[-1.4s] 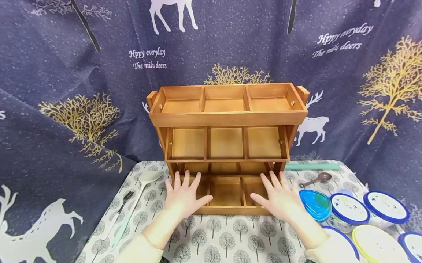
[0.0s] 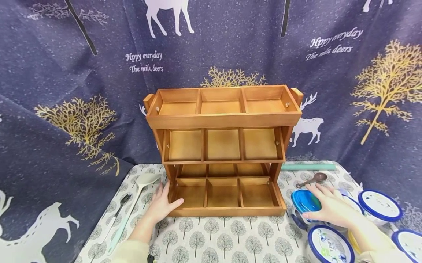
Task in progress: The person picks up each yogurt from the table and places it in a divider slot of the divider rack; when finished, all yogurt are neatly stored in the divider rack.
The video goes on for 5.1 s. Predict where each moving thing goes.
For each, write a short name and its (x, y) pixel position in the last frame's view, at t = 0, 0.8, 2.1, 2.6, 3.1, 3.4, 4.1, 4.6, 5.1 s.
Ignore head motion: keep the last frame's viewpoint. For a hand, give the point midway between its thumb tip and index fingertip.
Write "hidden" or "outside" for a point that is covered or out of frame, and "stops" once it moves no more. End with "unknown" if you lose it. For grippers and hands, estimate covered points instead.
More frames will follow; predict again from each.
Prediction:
yogurt cup with translucent blue lid: (306, 206) (304, 204) (265, 182) (260, 187) (259, 187) (259, 187) (263, 186) stops
right hand: (305, 202) (305, 203) (266, 178) (260, 184) (259, 185) (261, 185) (285, 193) (304, 210) (305, 226)

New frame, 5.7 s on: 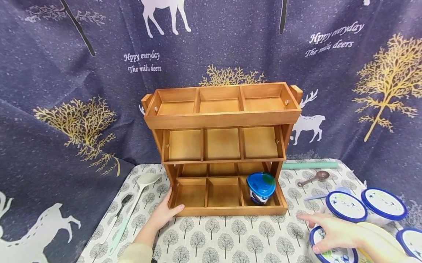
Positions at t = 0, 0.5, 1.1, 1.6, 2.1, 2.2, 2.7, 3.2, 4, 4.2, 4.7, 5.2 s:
white yogurt tub with blue-rimmed lid: (332, 246) (322, 232) (318, 231) (316, 230) (301, 223) (295, 222) (265, 212) (236, 198) (220, 183) (220, 185) (218, 191) (218, 191)
right hand: (305, 233) (297, 215) (305, 223) (308, 229) (294, 223) (289, 223) (261, 212) (233, 199) (215, 183) (215, 185) (213, 192) (213, 191)

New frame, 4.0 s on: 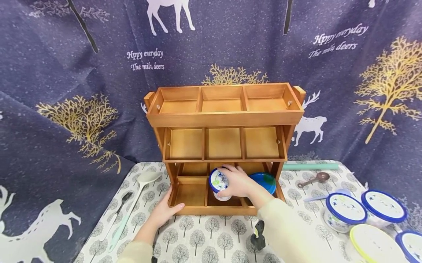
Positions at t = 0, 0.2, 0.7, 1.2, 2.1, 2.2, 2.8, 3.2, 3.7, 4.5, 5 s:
white yogurt tub with blue-rimmed lid: (222, 183) (222, 184) (219, 191) stops
white yogurt tub with blue-rimmed lid: (345, 212) (345, 212) (345, 212) (345, 212) (345, 212) (345, 212) (345, 212) (345, 212) (341, 211) (336, 209) (319, 205)
right hand: (216, 183) (216, 184) (214, 191) (214, 191) (249, 198) (254, 199) (297, 198) (318, 200) (335, 204) (334, 206) (316, 205)

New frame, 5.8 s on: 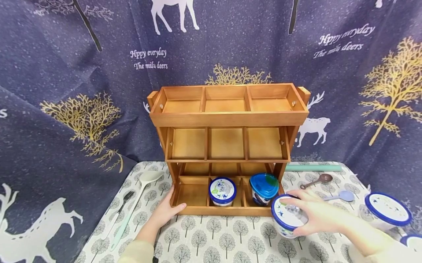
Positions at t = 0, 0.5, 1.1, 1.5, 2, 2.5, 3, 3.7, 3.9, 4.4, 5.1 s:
white yogurt tub with blue-rimmed lid: (289, 216) (266, 214) (226, 208) (202, 199) (194, 186) (192, 184) (191, 187) (194, 192) stops
right hand: (285, 219) (261, 218) (223, 210) (200, 202) (190, 190) (190, 188) (189, 190) (192, 195) (192, 195) (192, 194) (218, 199)

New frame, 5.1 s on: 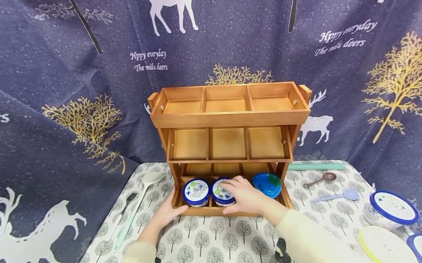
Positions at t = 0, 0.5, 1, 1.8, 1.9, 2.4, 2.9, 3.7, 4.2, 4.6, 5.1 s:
white yogurt tub with yellow-rimmed lid: (384, 247) (384, 247) (384, 247) (384, 247) (384, 247) (384, 247) (384, 247) (375, 242) (358, 223) stops
right hand: (220, 200) (250, 206) (271, 206) (315, 208) (319, 209) (343, 206) (356, 212) (340, 208) (332, 195) (334, 199) (346, 212)

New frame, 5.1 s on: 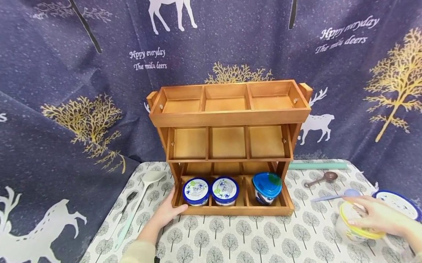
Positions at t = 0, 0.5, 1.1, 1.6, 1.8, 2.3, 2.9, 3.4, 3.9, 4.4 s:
white yogurt tub with yellow-rimmed lid: (359, 223) (354, 221) (330, 196) (320, 178) (317, 175) (304, 161) (283, 146) (278, 145) stops
right hand: (347, 212) (346, 214) (327, 195) (318, 181) (315, 177) (302, 164) (282, 151) (276, 151) (277, 152) (293, 157)

